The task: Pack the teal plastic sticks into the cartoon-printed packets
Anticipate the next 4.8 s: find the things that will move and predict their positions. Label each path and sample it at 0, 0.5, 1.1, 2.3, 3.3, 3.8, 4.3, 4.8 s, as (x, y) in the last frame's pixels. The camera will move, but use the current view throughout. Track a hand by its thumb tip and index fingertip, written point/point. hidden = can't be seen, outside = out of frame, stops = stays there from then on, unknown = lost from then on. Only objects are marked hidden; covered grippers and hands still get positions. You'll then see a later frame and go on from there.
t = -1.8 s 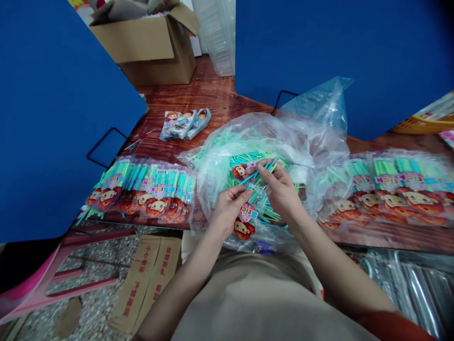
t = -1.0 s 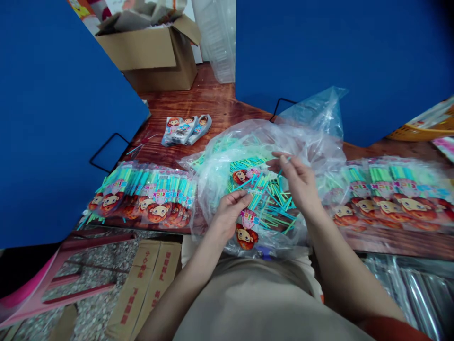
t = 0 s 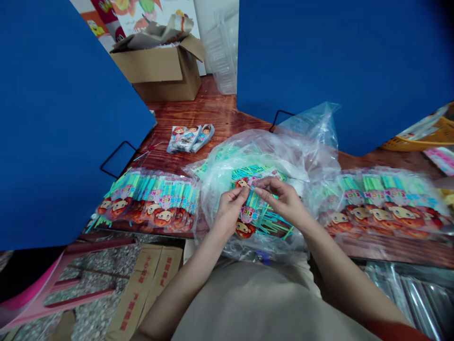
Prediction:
cartoon-printed packet: (247, 216) (249, 209) (243, 210) (243, 211) (246, 208) (238, 208) (149, 205) (152, 197)
bunch of teal plastic sticks: (251, 204) (252, 196) (246, 195) (248, 197) (248, 194) (244, 196) hidden hidden
left hand: (254, 187)/(255, 194) (262, 207)/(255, 207) (254, 205)/(246, 208) (258, 207)/(249, 208) (258, 204)/(251, 205) (250, 203)/(241, 208) (162, 199)/(155, 197) (165, 195)/(163, 191)
right hand: (256, 191)/(256, 190) (258, 190)/(257, 183) (251, 193)/(251, 186) (255, 192)/(260, 194) (255, 181)/(256, 166) (256, 180)/(260, 165) (250, 186)/(250, 179) (258, 178)/(262, 170)

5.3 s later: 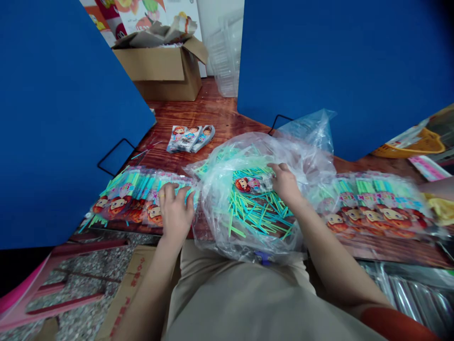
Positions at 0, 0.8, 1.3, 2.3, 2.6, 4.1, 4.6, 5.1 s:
cartoon-printed packet: (253, 184) (247, 192) (207, 198) (226, 212) (222, 214) (236, 221) (240, 223) (243, 223)
bunch of green plastic sticks: hidden hidden hidden hidden hidden (267, 187) (280, 174) (270, 179)
left hand: (192, 193)/(191, 190) (253, 183)/(250, 177) (213, 176)/(205, 178) (226, 191)/(220, 194) (221, 193)/(215, 196) (242, 200)/(240, 203) (249, 203)/(248, 205) (252, 202)/(250, 203)
right hand: (276, 177)/(269, 164) (258, 176)/(264, 181) (292, 153)/(296, 153) (241, 201)/(245, 193) (247, 201)/(248, 197) (270, 177)/(259, 185) (282, 166)/(271, 171) (266, 174)/(251, 180)

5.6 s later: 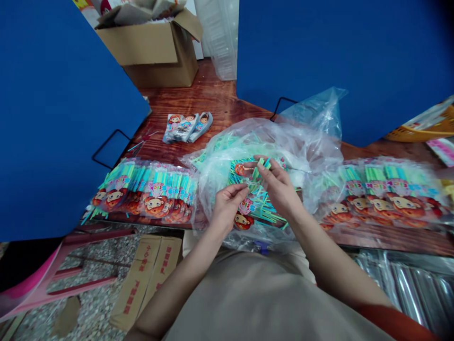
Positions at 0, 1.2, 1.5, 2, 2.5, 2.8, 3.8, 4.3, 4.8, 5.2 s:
cartoon-printed packet: (244, 209) (243, 205) (265, 192) (253, 191) (248, 199) (244, 199) (244, 212) (243, 212) (243, 207) (242, 202)
bunch of green plastic sticks: (259, 173) (248, 193) (276, 174) (257, 180) (251, 186) (249, 188) (252, 201) (251, 202) (249, 197) (246, 190)
single green plastic stick: hidden hidden hidden hidden hidden hidden hidden (264, 193) (273, 167) (253, 185)
left hand: (252, 190)/(248, 187) (251, 188)/(246, 186) (218, 173)/(231, 171) (264, 195)/(258, 194) (259, 197)/(251, 197) (257, 196)/(246, 198) (255, 212)/(244, 212) (255, 214)/(244, 213) (250, 208)/(242, 206) (250, 203)/(242, 199)
right hand: (259, 166)/(253, 161) (252, 180)/(255, 183) (279, 164)/(279, 167) (265, 167)/(267, 168) (255, 180)/(255, 176) (254, 180)/(258, 183) (267, 187)/(259, 186) (263, 197)/(264, 198) (284, 163)/(283, 166) (259, 185)/(262, 186)

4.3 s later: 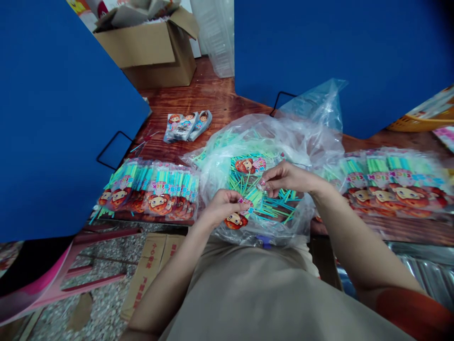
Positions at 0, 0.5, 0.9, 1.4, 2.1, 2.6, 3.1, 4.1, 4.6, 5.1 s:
cartoon-printed packet: (243, 207) (243, 202) (242, 197) (242, 198) (240, 200) (238, 196) (239, 192) (240, 195) (241, 193) (240, 201)
bunch of green plastic sticks: (251, 197) (249, 191) (246, 184) (245, 185) (242, 187) (239, 183) (241, 179) (240, 181) (243, 179) (240, 188)
single green plastic stick: (264, 188) (272, 161) (253, 179) hidden hidden hidden hidden hidden hidden hidden
left hand: (255, 208)/(245, 207) (250, 202)/(242, 201) (250, 197)/(242, 194) (255, 203)/(245, 199) (250, 202)/(241, 200) (239, 189)/(238, 192) (247, 202)/(242, 191) (245, 195)/(235, 198) (244, 193)/(236, 195) (245, 191)/(239, 192)
right hand: (263, 191)/(264, 192) (283, 157)/(283, 160) (259, 180)/(262, 181) (243, 192)/(259, 197) (241, 194)/(257, 199) (244, 198)/(246, 189) (243, 203)/(248, 182) (242, 200)/(248, 194) (245, 197)/(251, 192) (246, 191)/(247, 182)

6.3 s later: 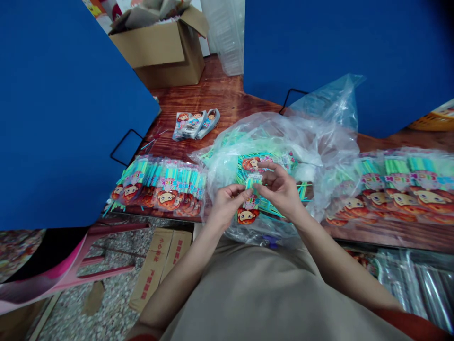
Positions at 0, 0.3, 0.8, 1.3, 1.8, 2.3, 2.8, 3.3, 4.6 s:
cartoon-printed packet: (249, 202) (249, 202) (250, 202) (245, 205) (133, 187) (197, 191) (229, 200) (242, 205) (251, 209)
bunch of green plastic sticks: (252, 189) (252, 188) (253, 190) (249, 192) (136, 176) (199, 179) (235, 190) (248, 194) (258, 199)
left hand: (256, 191)/(251, 192) (257, 190)/(252, 192) (256, 190)/(251, 191) (249, 189)/(246, 192) (155, 173)/(153, 176) (196, 181)/(192, 180) (233, 184)/(229, 188) (245, 187)/(242, 194) (258, 193)/(254, 194)
right hand: (253, 185)/(257, 167) (254, 184)/(258, 167) (253, 182)/(258, 167) (257, 182)/(258, 170) (267, 164)/(267, 161) (260, 176)/(254, 177) (265, 174)/(261, 176) (267, 161)/(279, 142) (262, 181)/(265, 180)

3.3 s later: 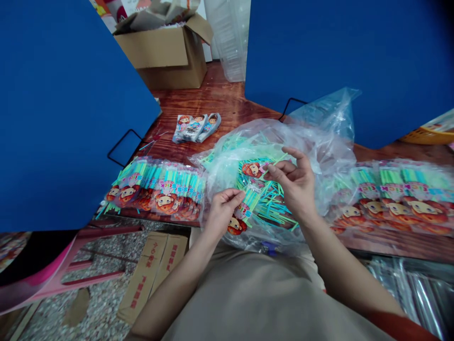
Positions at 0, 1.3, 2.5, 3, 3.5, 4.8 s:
cartoon-printed packet: (243, 211) (253, 215) (258, 217) (257, 216) (229, 211) (186, 185)
bunch of green plastic sticks: (250, 200) (261, 205) (264, 206) (263, 205) (238, 200) hidden
left hand: (248, 193)/(244, 200) (261, 199)/(255, 200) (264, 200)/(259, 202) (263, 198)/(259, 201) (235, 193)/(232, 193) (203, 179)/(206, 176)
right hand: (271, 167)/(283, 150) (265, 187)/(267, 186) (277, 186)/(266, 189) (273, 189)/(265, 193) (276, 182)/(266, 183) (266, 168)/(269, 160)

